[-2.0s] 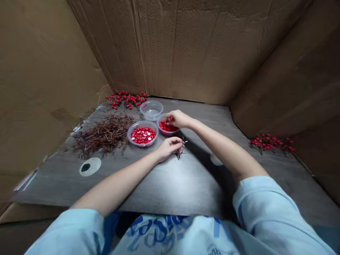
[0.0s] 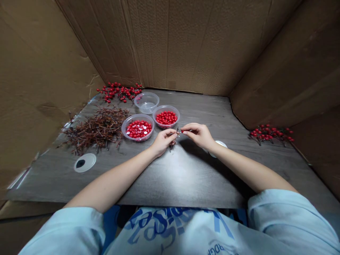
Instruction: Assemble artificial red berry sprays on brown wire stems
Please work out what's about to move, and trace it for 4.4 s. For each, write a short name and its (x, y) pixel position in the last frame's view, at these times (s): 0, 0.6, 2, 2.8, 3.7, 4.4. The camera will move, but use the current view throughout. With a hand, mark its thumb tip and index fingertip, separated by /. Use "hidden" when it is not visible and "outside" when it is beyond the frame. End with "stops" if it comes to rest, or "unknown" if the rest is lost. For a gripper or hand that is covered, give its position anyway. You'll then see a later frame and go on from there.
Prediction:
right hand: (183, 132)/(180, 131) (188, 126)/(188, 126) (182, 134)/(178, 135) (169, 118)/(165, 121) (186, 137)/(185, 137) (183, 140)/(181, 140)

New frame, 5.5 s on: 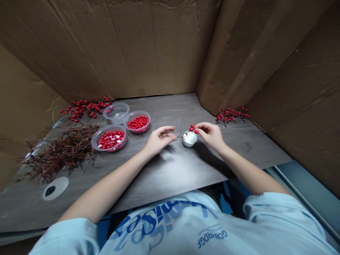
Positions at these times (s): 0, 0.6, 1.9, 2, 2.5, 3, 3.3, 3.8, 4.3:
brown wire berry stem: (187, 132) (191, 133) (190, 132) (188, 132) (161, 141) (145, 137) (143, 136) (142, 136) (139, 134)
left hand: (177, 138)/(175, 129) (184, 133)/(183, 130) (182, 132)/(186, 132) (181, 134)/(184, 134) (162, 144)/(163, 143) (151, 141)/(151, 142) (148, 139)/(148, 141) (147, 138)/(148, 138) (144, 136)/(145, 136)
right hand: (196, 129)/(194, 129) (199, 134)/(196, 133) (197, 132)/(196, 131) (195, 130)/(194, 131) (167, 132)/(165, 135) (140, 115)/(136, 116) (143, 123)/(140, 123) stops

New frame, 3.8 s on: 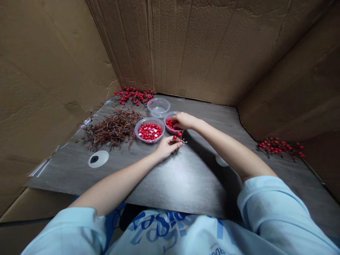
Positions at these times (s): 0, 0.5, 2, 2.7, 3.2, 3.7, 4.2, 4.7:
red artificial berry: hidden hidden hidden (189, 136) (187, 139) (187, 142) stops
right hand: (175, 125)/(173, 125) (177, 125)/(174, 125) (183, 123)/(182, 122) (191, 137)/(189, 137) (190, 141)/(187, 141) (191, 142)/(186, 142) (190, 144)/(186, 143) (189, 145)/(186, 144)

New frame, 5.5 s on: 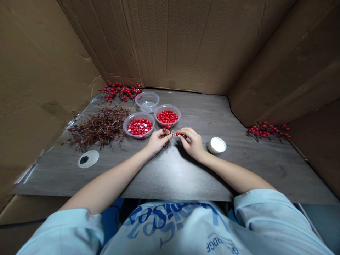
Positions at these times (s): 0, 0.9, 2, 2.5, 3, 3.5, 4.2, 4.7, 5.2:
brown wire berry stem: (168, 131) (172, 132) (173, 135) (172, 133) (173, 133) (174, 134) (193, 137) (221, 139) (225, 144)
left hand: (175, 136)/(172, 135) (176, 138)/(174, 139) (175, 140)/(174, 142) (175, 137)/(173, 138) (176, 138)/(174, 140) (177, 140)/(175, 141) (187, 137)/(188, 136) (212, 135)/(210, 136) (218, 142)/(218, 142)
right hand: (180, 136)/(177, 135) (181, 133)/(179, 129) (180, 137)/(176, 136) (178, 142)/(178, 139) (178, 143)/(178, 142) (177, 144)/(178, 142) (202, 134)/(199, 135) (229, 140)/(225, 142) (233, 146)/(230, 147)

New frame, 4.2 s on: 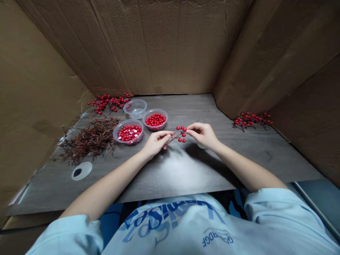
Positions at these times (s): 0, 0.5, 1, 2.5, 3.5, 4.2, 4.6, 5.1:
brown wire berry stem: (179, 135) (205, 133) (211, 138) (167, 133) (158, 132) (157, 130) stops
left hand: (173, 136)/(175, 135) (196, 131)/(195, 131) (204, 136)/(205, 137) (166, 138)/(166, 140) (162, 136)/(160, 138) (162, 135)/(160, 136) stops
right hand: (186, 131)/(185, 132) (212, 133)/(211, 135) (218, 138)/(217, 139) (170, 126)/(172, 129) (154, 120)/(155, 122) (156, 122)/(154, 124) (156, 119)/(153, 121) (158, 117)/(154, 118)

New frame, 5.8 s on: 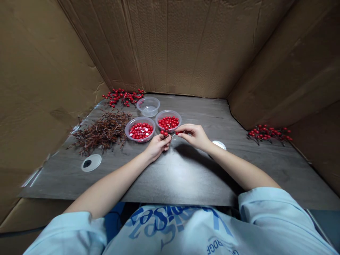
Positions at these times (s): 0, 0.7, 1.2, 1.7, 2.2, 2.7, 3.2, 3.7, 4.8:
brown wire berry stem: (167, 132) (168, 134) (167, 134) (169, 135) (168, 136) (168, 135) (166, 134) (170, 136) (186, 144)
left hand: (173, 138)/(170, 139) (174, 139)/(170, 140) (172, 138)/(169, 139) (173, 138)/(170, 140) (174, 140)/(171, 140) (173, 138)/(170, 139) (172, 136)/(167, 137) (174, 138)/(170, 139) (188, 150)/(184, 151)
right hand: (178, 135)/(174, 132) (177, 137)/(173, 135) (177, 141)/(177, 134) (175, 143)/(177, 137) (175, 143)/(178, 138) (175, 141)/(177, 135) (177, 139)/(178, 138) (177, 143)/(174, 142) (197, 138)/(190, 140)

